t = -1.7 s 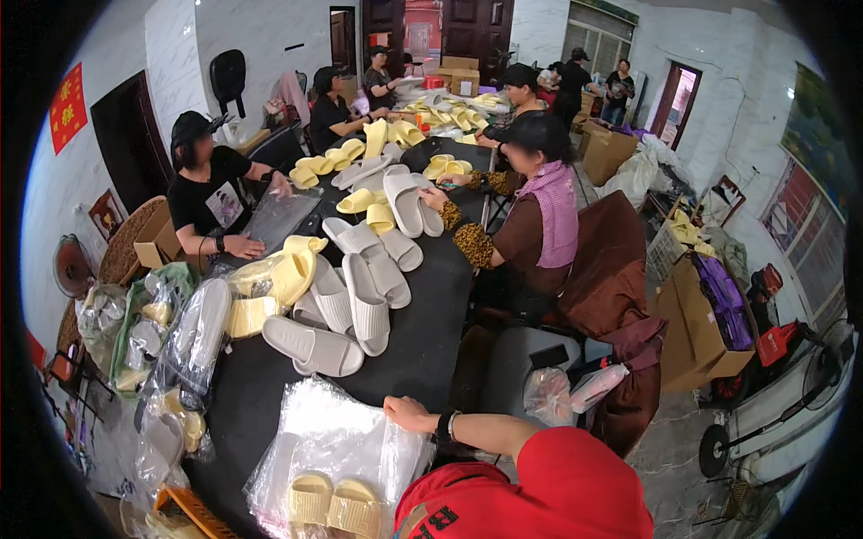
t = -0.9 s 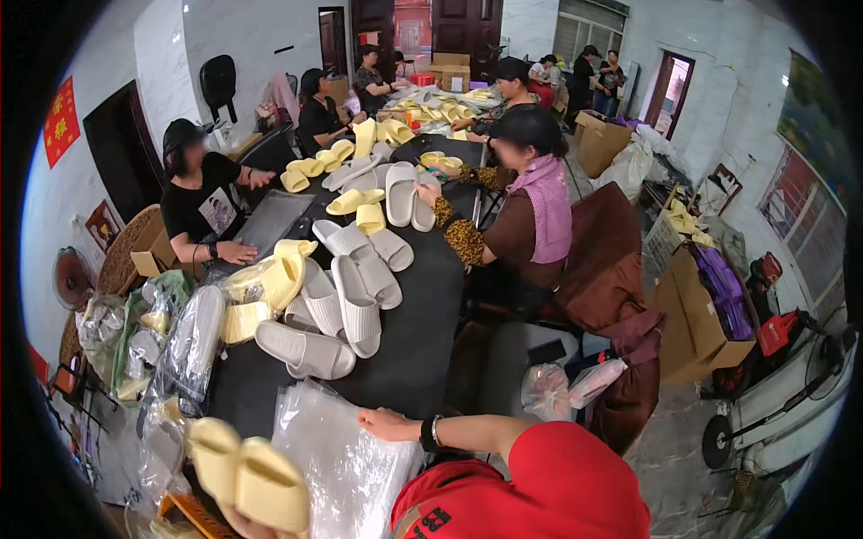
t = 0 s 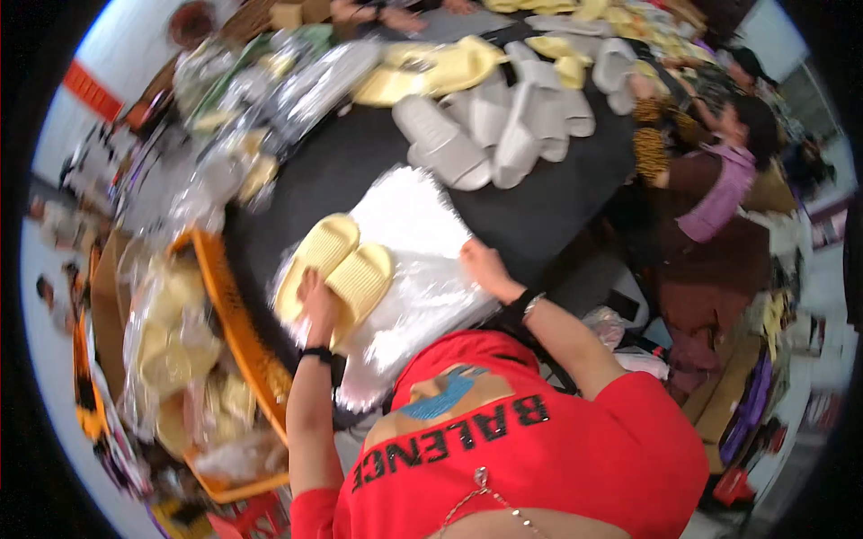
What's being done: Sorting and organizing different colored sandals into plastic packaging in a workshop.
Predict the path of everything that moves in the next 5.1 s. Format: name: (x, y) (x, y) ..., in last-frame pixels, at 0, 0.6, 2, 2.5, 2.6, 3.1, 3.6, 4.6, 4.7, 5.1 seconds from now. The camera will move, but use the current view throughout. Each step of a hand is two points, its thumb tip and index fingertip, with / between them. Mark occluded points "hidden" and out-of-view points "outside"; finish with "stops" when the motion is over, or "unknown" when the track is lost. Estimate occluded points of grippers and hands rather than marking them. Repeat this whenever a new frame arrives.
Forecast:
pair of yellow sandals: (334, 276) (344, 257) (323, 298) (394, 297) (393, 299) (470, 247) (524, 67) (524, 85) stops
clear plastic bag: (411, 296) (374, 286) stops
left hand: (331, 290)/(321, 271) (347, 263)/(343, 248) (348, 281)/(340, 274) (402, 297)/(400, 278) (401, 304)/(398, 284) (371, 314)/(355, 295) (375, 320)/(364, 301) (354, 313)/(337, 298) (313, 318)/(298, 307) (191, 397)/(178, 396)
right hand: (464, 255)/(466, 250) (462, 285)/(461, 279) (445, 260)/(432, 244) (443, 294)/(436, 257) (440, 299)/(435, 265) (495, 261)/(490, 224) (533, 112)/(541, 107) (430, 263)/(418, 231) stops

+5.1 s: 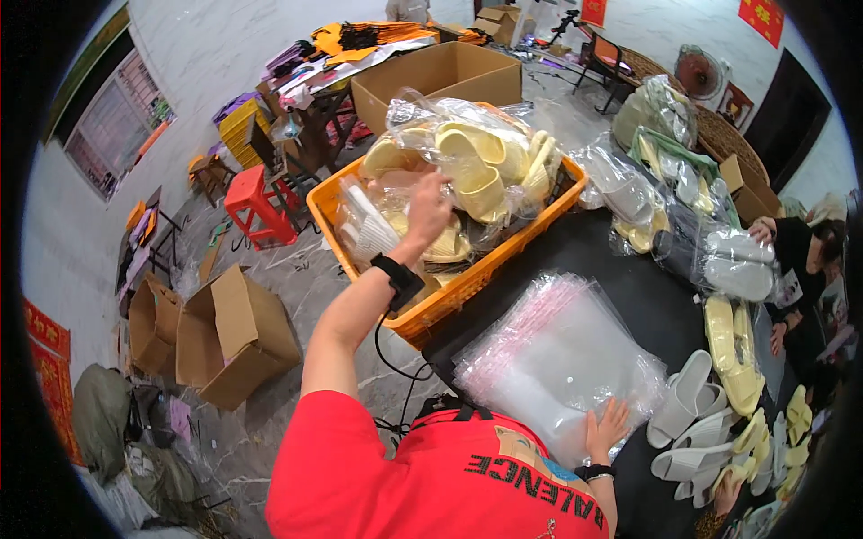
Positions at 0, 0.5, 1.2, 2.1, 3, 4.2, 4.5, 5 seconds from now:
pair of yellow sandals: (479, 168) (483, 173) (592, 305) (574, 379) (561, 372) (561, 375) (557, 377) (534, 313)
clear plastic bag: (472, 162) (467, 156) (580, 265) (576, 379) (565, 370) (564, 379) (564, 380) (585, 404)
left hand: (453, 198)/(450, 182) (464, 136)/(452, 138) (592, 177)/(591, 184) (524, 357)/(537, 353) (554, 352)/(556, 352) (553, 374)/(570, 371) (550, 383)/(564, 374) (531, 308)/(535, 300)
right hand: (591, 416)/(615, 400) (587, 420)/(612, 404) (595, 394)/(582, 379) (589, 424)/(602, 415) (582, 425)/(596, 415) (582, 453)/(585, 452) (599, 449)/(595, 450) (623, 476)/(618, 477)

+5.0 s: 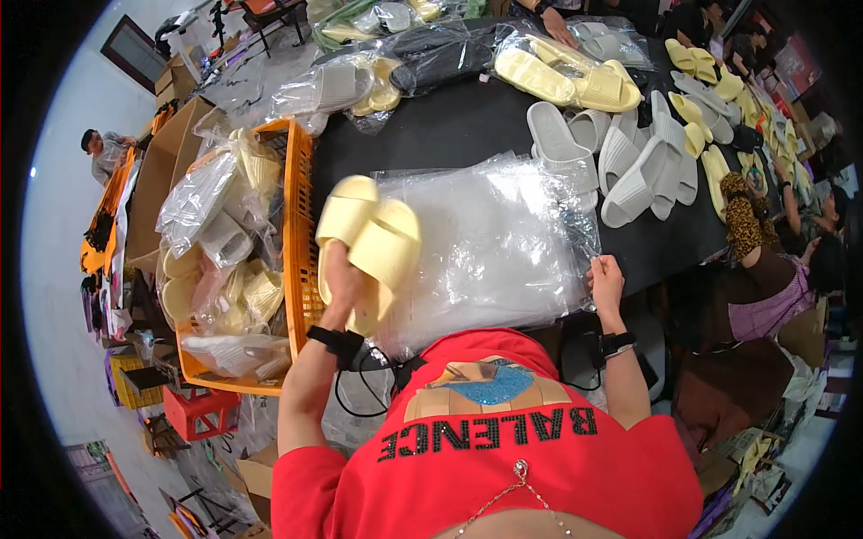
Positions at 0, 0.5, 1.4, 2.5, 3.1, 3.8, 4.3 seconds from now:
pair of yellow sandals: (367, 249) (467, 209) (443, 202) (447, 215) (498, 265) (631, 182) (682, 117)
clear plastic bag: (492, 249) (457, 241) stops
left hand: (354, 253)/(350, 245) (455, 213)/(450, 199) (450, 205)/(452, 186) (435, 227)/(451, 206) (476, 274)/(485, 261) (442, 277)/(439, 250) (440, 283)/(434, 255)
right hand: (593, 259)/(591, 264) (542, 281)/(557, 254) (474, 314)/(477, 275) (525, 247)/(518, 232) (541, 276)/(548, 251) (676, 201)/(684, 190) (595, 196)/(601, 180)

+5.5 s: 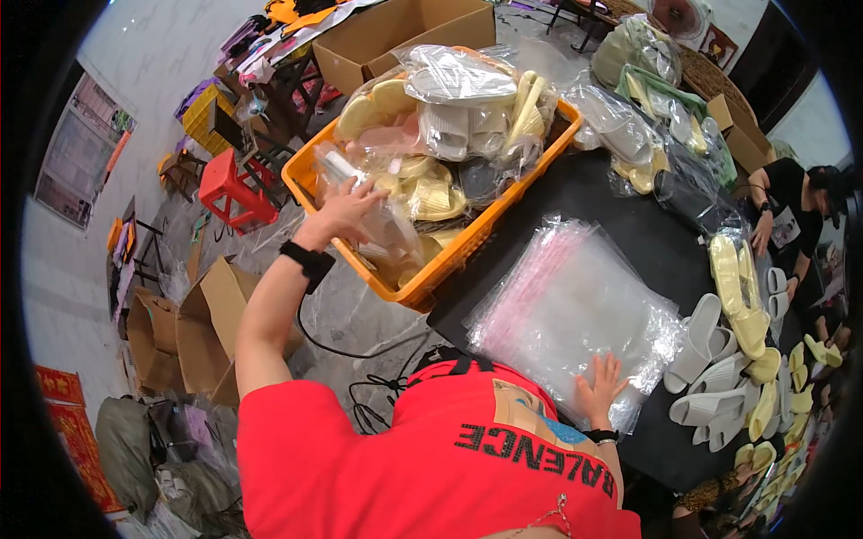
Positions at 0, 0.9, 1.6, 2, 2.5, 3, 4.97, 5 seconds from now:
pair of gray sandals: (371, 213) (488, 200) (580, 306) (577, 302) (577, 304) (579, 310) (581, 329) (579, 326)
clear plastic bag: (374, 218) (479, 189) (602, 310) (597, 309) (597, 306) (605, 307) (618, 347) (616, 346)
left hand: (366, 241)/(386, 193) (445, 164)/(486, 116) (540, 249)/(539, 244) (539, 238)/(533, 231) (524, 244)/(524, 230) (540, 244)/(536, 247) (565, 320)/(580, 315) (563, 319)/(577, 314)
right hand: (578, 381)/(597, 359) (572, 370)/(594, 349) (585, 378)/(601, 369) (586, 375)/(601, 364) (602, 363)/(606, 363) (592, 366)/(595, 367) (607, 372)/(600, 372) (608, 372)/(602, 371)

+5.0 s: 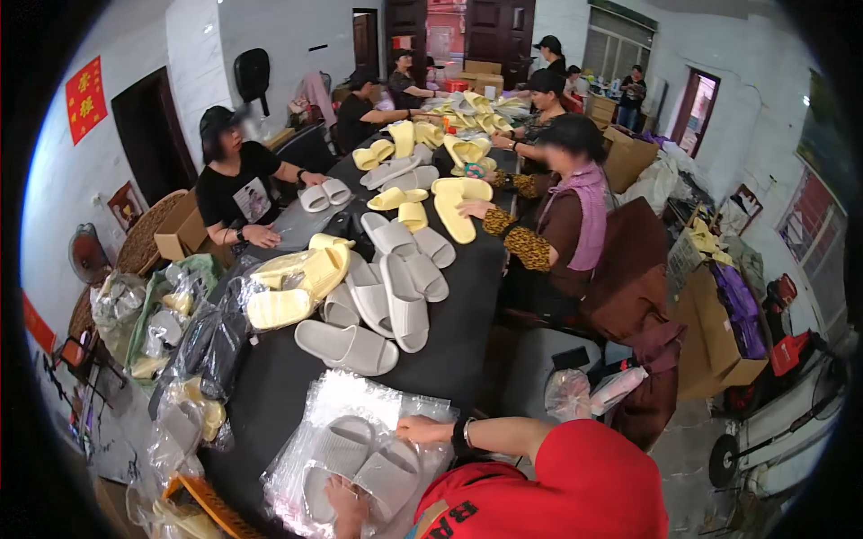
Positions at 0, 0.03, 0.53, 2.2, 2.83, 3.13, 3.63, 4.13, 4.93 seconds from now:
pair of gray sandals: (364, 469) (362, 471) (338, 514) (328, 473) (341, 501) (306, 504) (367, 441) (388, 261) (392, 254)
clear plastic bag: (361, 461) (362, 463) (358, 466) (375, 438) (356, 471) stops
left hand: (360, 487)/(351, 474) (360, 489)/(351, 476) (332, 523)/(322, 514) (323, 483)/(313, 465) (344, 515)/(330, 503) (317, 524)/(304, 515) (366, 478)/(355, 460) (376, 500)/(354, 490) (357, 523)/(329, 526)
right hand: (397, 432)/(400, 434) (397, 431)/(400, 432) (402, 407)/(404, 405) (428, 435)/(421, 431) (423, 479)/(390, 448) (404, 468)/(382, 435) (412, 428)/(393, 413) (432, 266)/(437, 239) (407, 431)/(389, 405)

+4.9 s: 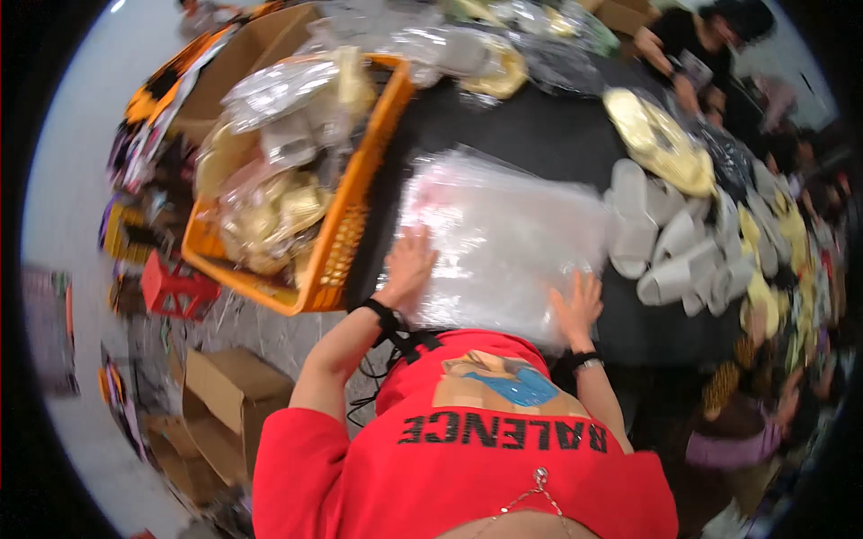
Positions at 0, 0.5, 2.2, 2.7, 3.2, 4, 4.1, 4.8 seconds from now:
pair of gray sandals: (276, 92) (276, 92) (265, 62) (520, 191) (508, 242) (516, 255) (516, 256) (530, 252)
clear plastic bag: (276, 92) (276, 92) (259, 58) (523, 194) (510, 238) (517, 253) (517, 253) (522, 246)
left hand: (434, 255)/(421, 227) (352, 169)/(343, 151) (293, 96)/(296, 76) (491, 279)/(519, 261) (441, 203)/(433, 186) (441, 238)/(467, 223) (446, 216)/(466, 205) (494, 218)/(503, 203)
right hand: (554, 295)/(578, 272) (520, 313)/(532, 284) (500, 312)/(513, 285) (544, 283)/(538, 272) (610, 291)/(594, 286) (589, 318)/(597, 311) (582, 324)/(591, 317) (591, 306)/(599, 296)

